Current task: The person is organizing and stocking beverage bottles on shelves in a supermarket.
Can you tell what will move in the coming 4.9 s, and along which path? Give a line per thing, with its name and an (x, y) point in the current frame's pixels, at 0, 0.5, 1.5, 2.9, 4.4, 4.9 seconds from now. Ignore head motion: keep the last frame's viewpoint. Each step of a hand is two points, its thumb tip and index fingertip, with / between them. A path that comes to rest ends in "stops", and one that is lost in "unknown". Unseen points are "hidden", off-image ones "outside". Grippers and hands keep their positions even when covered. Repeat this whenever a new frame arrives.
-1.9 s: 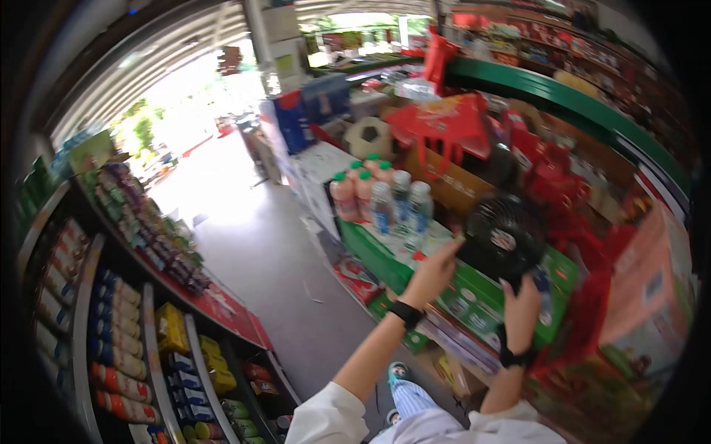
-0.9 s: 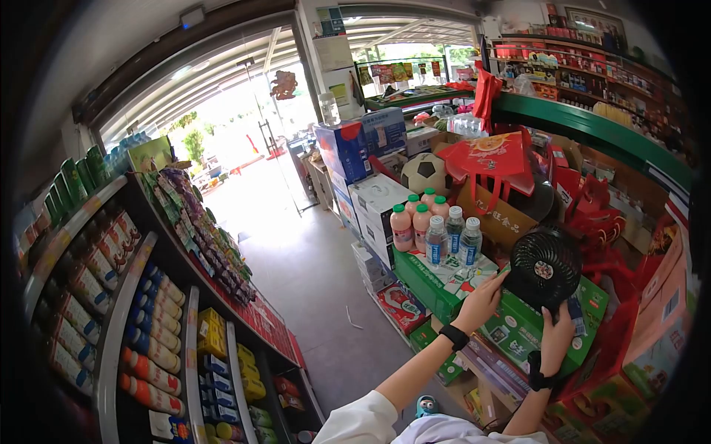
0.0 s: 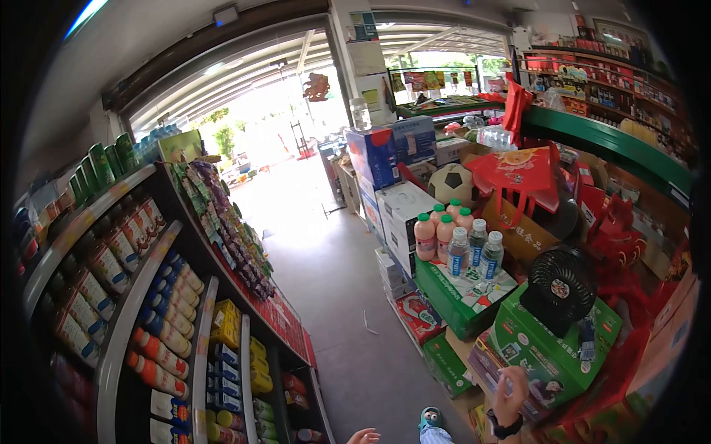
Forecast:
left hand: (369, 436)/(375, 429) (403, 391)/(407, 384) (523, 289)/(525, 275) (529, 310)/(533, 286) (472, 335)/(475, 307) (373, 408)/(368, 397)
right hand: (508, 377)/(509, 371) (491, 336)/(494, 329) (549, 311)/(567, 305) (556, 321)/(575, 323) (494, 336)/(494, 336) (406, 369)/(407, 367)

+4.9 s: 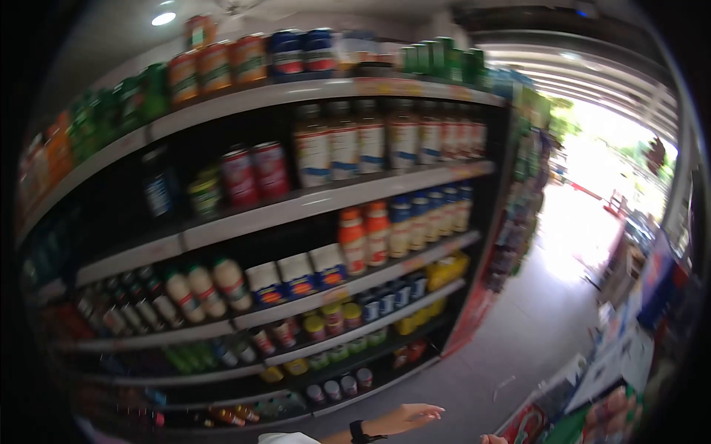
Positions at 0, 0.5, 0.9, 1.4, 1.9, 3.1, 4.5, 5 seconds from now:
left hand: (430, 420)/(441, 412) (348, 430)/(353, 419) (304, 443)/(312, 434) (361, 434)/(373, 430) outside (436, 430)/(445, 432) outside/(293, 436) (204, 420)/(188, 400)
right hand: (482, 436)/(484, 436) (416, 432)/(419, 433) outside unknown

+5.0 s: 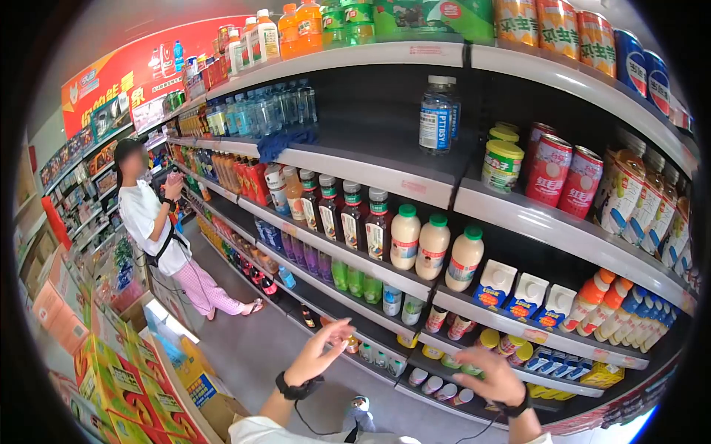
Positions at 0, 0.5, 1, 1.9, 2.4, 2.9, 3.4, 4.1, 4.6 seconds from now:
clear bottle with blue label and white cap: (437, 115) (437, 115) (436, 114) (436, 116) (446, 117) (373, 288) (350, 336) (399, 377) (469, 435)
left hand: (345, 346)/(348, 320) (349, 162)/(363, 147) (410, 83)/(417, 87) (410, 122)/(416, 101) (413, 149)/(396, 95) (361, 289)/(352, 262) (331, 348)/(355, 316) (382, 390)/(401, 353) outside/(482, 421)
right hand: (458, 380)/(456, 356) (452, 149)/(460, 129) (411, 87)/(445, 87) (407, 124)/(432, 94) (390, 130)/(422, 92) (355, 303)/(372, 271) (326, 318)/(337, 297) (375, 382)/(405, 356) (449, 432)/(478, 421)

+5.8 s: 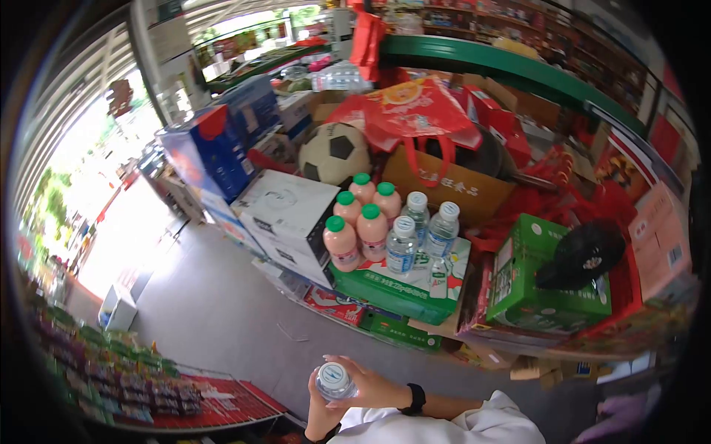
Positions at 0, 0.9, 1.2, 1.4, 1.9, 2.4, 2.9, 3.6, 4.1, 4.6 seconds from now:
clear bottle with blue label and white cap: (334, 382) (428, 281) (426, 270) (428, 265) (432, 248) (432, 248) (432, 248) (432, 248) (432, 248) hidden
left hand: (354, 400)/(320, 371) (424, 297)/(416, 273) (431, 293)/(430, 284) (431, 289)/(428, 282) (423, 289)/(427, 277) (382, 331)/(388, 320) (385, 368)/(382, 356) outside outside outside
right hand: (332, 406)/(330, 356) (426, 284)/(449, 253) (426, 275)/(447, 246) (435, 280)/(453, 254) (428, 288)/(440, 271) (392, 351)/(397, 339) (409, 384)/(402, 370) outside outside outside

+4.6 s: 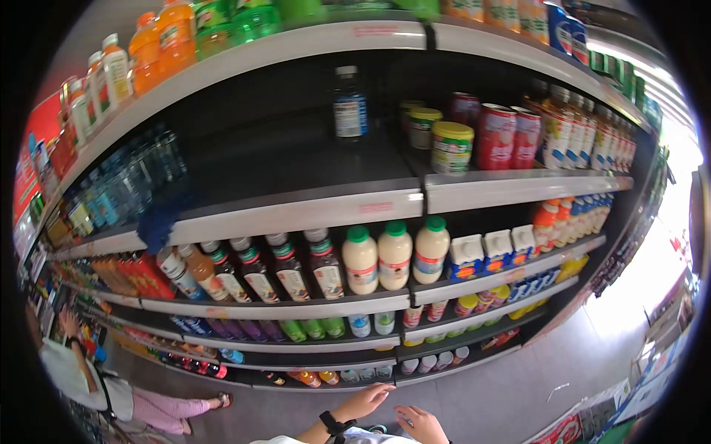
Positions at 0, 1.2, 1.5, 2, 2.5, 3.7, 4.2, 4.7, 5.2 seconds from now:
clear bottle with blue label and white cap: (350, 105) (350, 105) (350, 105) (350, 105) (351, 104) (336, 103) (311, 192) (519, 337) (584, 373)
left hand: (390, 397)/(396, 388) (276, 333)/(278, 307) (229, 230)/(242, 209) (292, 92)/(307, 94) (340, 114)/(335, 100) (331, 148)/(311, 122) (335, 228)/(311, 194) (513, 288)/(511, 251) (576, 369)/(591, 337)
right hand: (403, 424)/(400, 418) (484, 313)/(481, 284) (440, 190)/(450, 131) (335, 93)/(355, 76) (330, 102)/(346, 82) (314, 120)/(325, 81) (368, 220)/(385, 125) (530, 371)/(550, 329) (585, 376)/(611, 362)

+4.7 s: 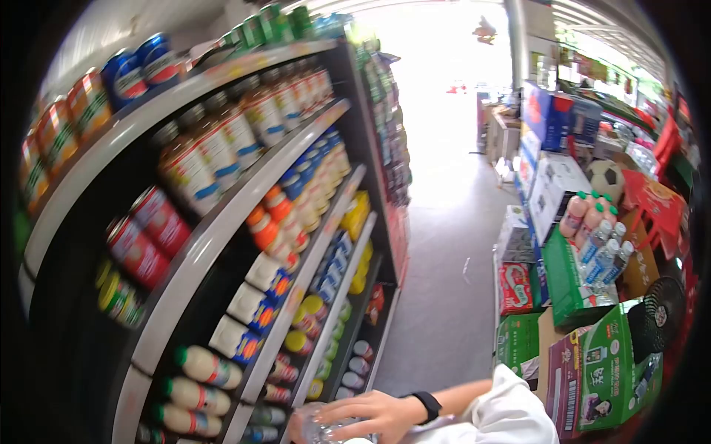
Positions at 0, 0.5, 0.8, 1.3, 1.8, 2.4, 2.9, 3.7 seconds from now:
clear bottle with blue label and white cap: (328, 427) (448, 348) (466, 295) (496, 247) (565, 253) (601, 255) (602, 255) (603, 261)
left hand: (284, 379)/(244, 358) (439, 341)/(418, 308) (459, 315)/(452, 280) (482, 277)/(486, 240) (544, 269)/(559, 248) (580, 263)/(591, 248) (579, 274)/(588, 268) (569, 272)/(580, 263)
right hand: outside/(326, 437) (448, 367)/(464, 323) (457, 310)/(487, 266) (489, 253)/(516, 230) (555, 248)/(578, 245) (590, 253)/(608, 259) (594, 252)/(613, 255) (592, 260)/(612, 264)

